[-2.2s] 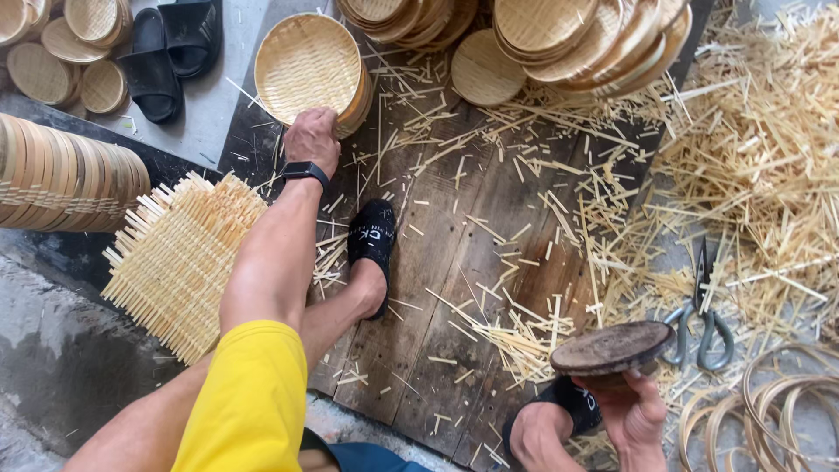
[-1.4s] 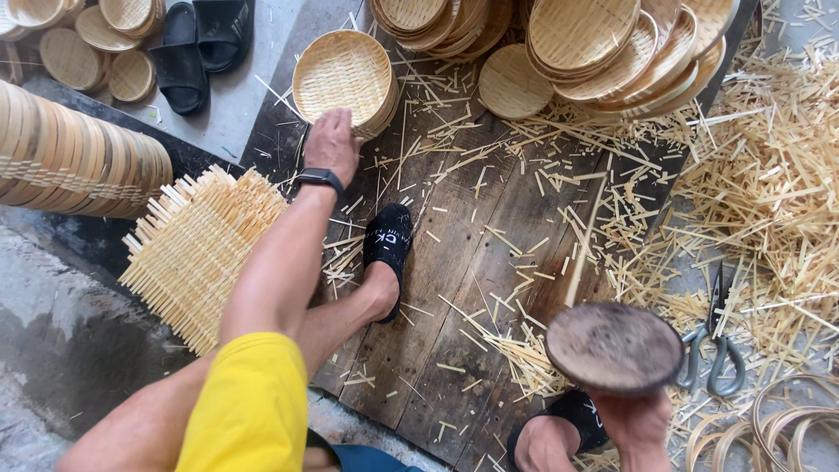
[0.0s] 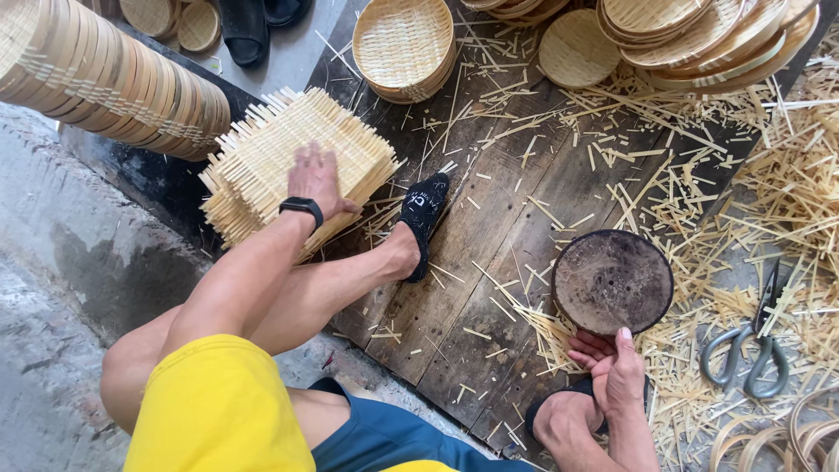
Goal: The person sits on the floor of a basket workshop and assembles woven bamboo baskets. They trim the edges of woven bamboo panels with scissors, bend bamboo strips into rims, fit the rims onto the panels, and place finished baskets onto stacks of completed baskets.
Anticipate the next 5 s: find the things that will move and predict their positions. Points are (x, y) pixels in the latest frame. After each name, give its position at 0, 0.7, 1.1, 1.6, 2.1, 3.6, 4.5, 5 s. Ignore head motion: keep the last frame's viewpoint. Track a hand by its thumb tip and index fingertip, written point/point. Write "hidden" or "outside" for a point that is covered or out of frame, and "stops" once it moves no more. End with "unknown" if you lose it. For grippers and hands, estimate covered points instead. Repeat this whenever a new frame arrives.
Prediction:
woven bamboo panel: (302, 160) (427, 101) (624, 280) (610, 283) (558, 279) (599, 302) stops
bamboo rim hoop: hidden hidden hidden hidden hidden outside (616, 375) (633, 329)
left hand: (362, 214)/(330, 155) (422, 171)/(442, 146) (565, 354)/(612, 316) (547, 257)/(539, 246) (506, 256)/(495, 239) (714, 317)/(668, 399) (614, 267)/(593, 280) (612, 222)/(580, 251)
right hand: (625, 330)/(597, 325) (674, 331)/(649, 323) (645, 314)/(657, 302) (635, 320)/(645, 311) (627, 329)/(650, 328) (668, 424)/(695, 418) (718, 349)/(674, 352) (765, 330)/(719, 351)

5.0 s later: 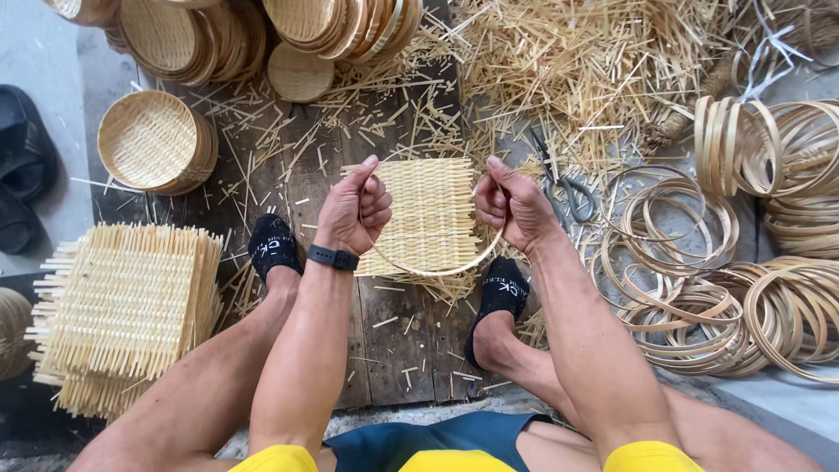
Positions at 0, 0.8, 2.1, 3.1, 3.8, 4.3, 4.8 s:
woven bamboo panel: (419, 216) (419, 216) (419, 216) (412, 198) (402, 200) (409, 214) (434, 215)
bamboo rim hoop: (434, 216) (412, 216) (413, 217) (421, 219) (412, 219) (412, 225) hidden
left hand: (369, 158)/(364, 191) (360, 218)/(363, 211) (365, 218)/(361, 213) (414, 180)/(415, 173) (411, 173)/(412, 175) (419, 173)/(414, 176) (413, 255)/(419, 243)
right hand: (494, 159)/(485, 191) (457, 209)/(459, 200) (458, 211)/(464, 202) (398, 274)/(394, 216) (416, 171)/(416, 167) (475, 142)/(466, 143) (570, 206)/(573, 197)

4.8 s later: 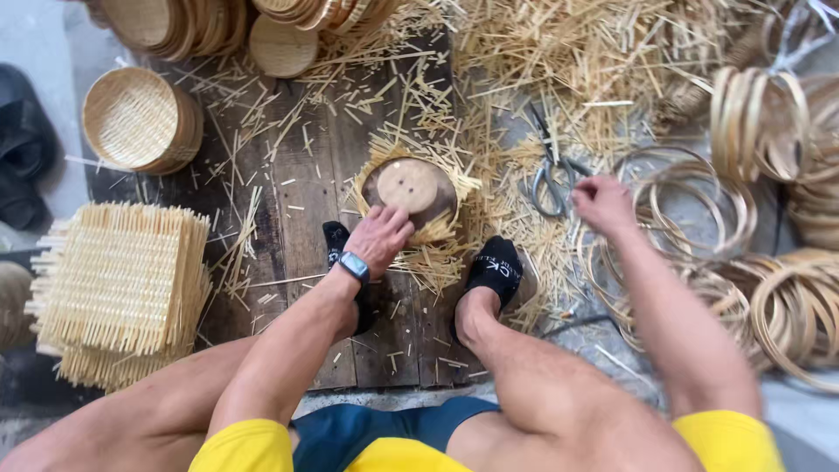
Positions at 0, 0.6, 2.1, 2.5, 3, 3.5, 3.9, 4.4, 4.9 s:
dark round wooden mold: (409, 194) (405, 191) (416, 210) (415, 206) (411, 207) stops
large grey-handled scissors: (553, 164) (547, 180) (479, 195) (478, 192) (480, 190) (483, 193) (478, 191) stops
left hand: (400, 239)/(406, 227) (428, 210)/(408, 161) (413, 246)/(432, 178) (435, 233)/(419, 173) (421, 246)/(429, 183) (420, 244)/(427, 182) (416, 249)/(434, 188) (420, 239)/(426, 184) (429, 236)/(421, 173)
right hand: (570, 190)/(575, 180) (529, 210)/(536, 208) (500, 198)/(510, 194) (494, 202)/(510, 190) (505, 192)/(513, 188) (507, 189)/(516, 188) (506, 195)/(513, 193) stops

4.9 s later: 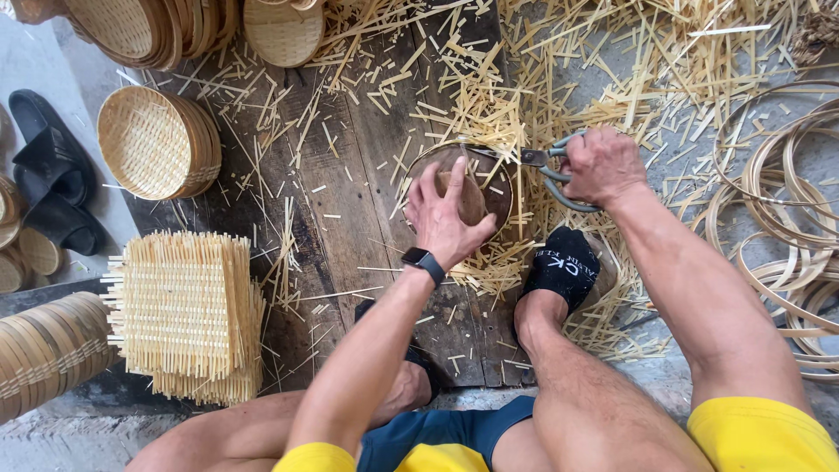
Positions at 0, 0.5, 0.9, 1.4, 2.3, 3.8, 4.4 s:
dark round wooden mold: (458, 195) (459, 200) (455, 200) (456, 205) (471, 209) (470, 196) (505, 178)
large grey-handled scissors: (540, 160) (538, 158) (535, 159) (552, 139) (633, 100) stops
left hand: (487, 231)/(471, 159) (472, 239)/(487, 180) (454, 244)/(486, 193) (454, 251)/(490, 206) (486, 150)/(470, 144) (449, 231)/(452, 229) (474, 210)/(467, 175)
right hand: (572, 162)/(585, 154) (558, 173)/(587, 151) (573, 164)/(584, 153) (561, 157)/(599, 159) (519, 198)/(527, 199) (507, 223)/(511, 227) (488, 213)/(519, 164)

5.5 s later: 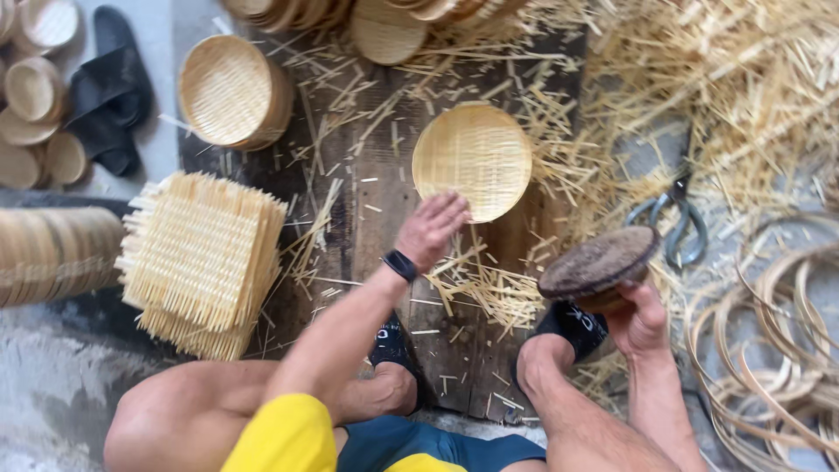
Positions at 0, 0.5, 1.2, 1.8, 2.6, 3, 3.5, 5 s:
dark round wooden mold: (599, 264) (604, 258) (588, 247) (516, 204) (509, 205) hidden hidden hidden
woven bamboo panel: (472, 161) (216, 71) (221, 77) (220, 87) stops
bamboo rim hoop: (472, 161) (216, 71) (221, 77) (220, 87) stops
woven bamboo panel: (199, 252) (199, 252) (199, 252) (199, 252) (221, 145) (499, 216) (508, 220) (508, 229)
left hand: (449, 219)/(470, 208) (256, 134)/(256, 107) (259, 135)/(252, 102) (296, 209)/(263, 164) (204, 184)/(204, 182) (501, 294)/(523, 270) (450, 208)/(441, 202) (531, 220)/(546, 305)
right hand: (626, 282)/(610, 256) (636, 278)/(619, 247) (626, 262)/(605, 230) (557, 231)/(549, 221) (590, 234)/(582, 222) (560, 231)/(571, 216) (560, 243)/(570, 234) (564, 349)/(573, 345)

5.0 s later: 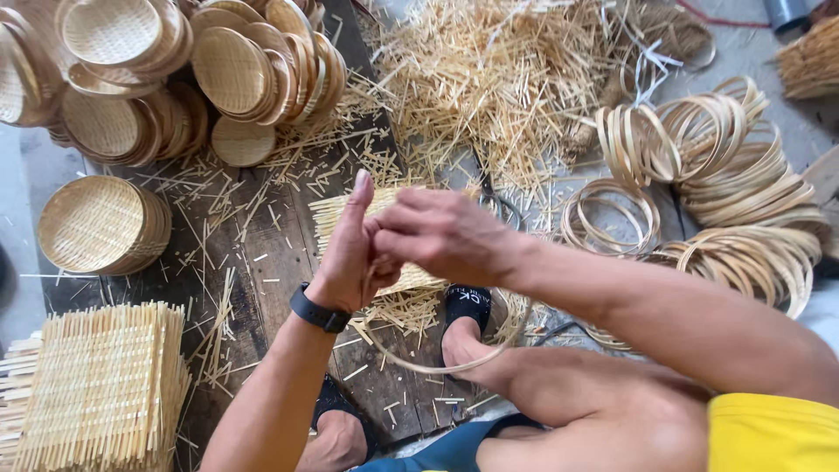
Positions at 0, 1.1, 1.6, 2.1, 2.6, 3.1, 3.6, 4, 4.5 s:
woven bamboo panel: (367, 239) (367, 239) (367, 239) (367, 239) (367, 239) (367, 239) (367, 239) (367, 239) (386, 220)
bamboo rim hoop: (442, 302) (380, 265) (379, 252) (375, 236) (381, 246) (378, 245) (380, 245) (379, 247) (388, 242)
left hand: (350, 182)/(384, 232) (335, 210)/(319, 228) (313, 216)/(315, 239) (327, 235)/(323, 233) (336, 250)/(331, 248) (335, 248)/(326, 248) (336, 248)/(331, 247) (337, 248)/(329, 244) (370, 208)/(371, 203)
right hand: (395, 241)/(396, 234) (396, 199)/(425, 219) (410, 190)/(433, 211) (421, 219)/(423, 215) (425, 232)/(426, 226) (421, 228)/(423, 224) (422, 229)/(424, 224) (414, 226)/(418, 222) (367, 296)/(357, 254)

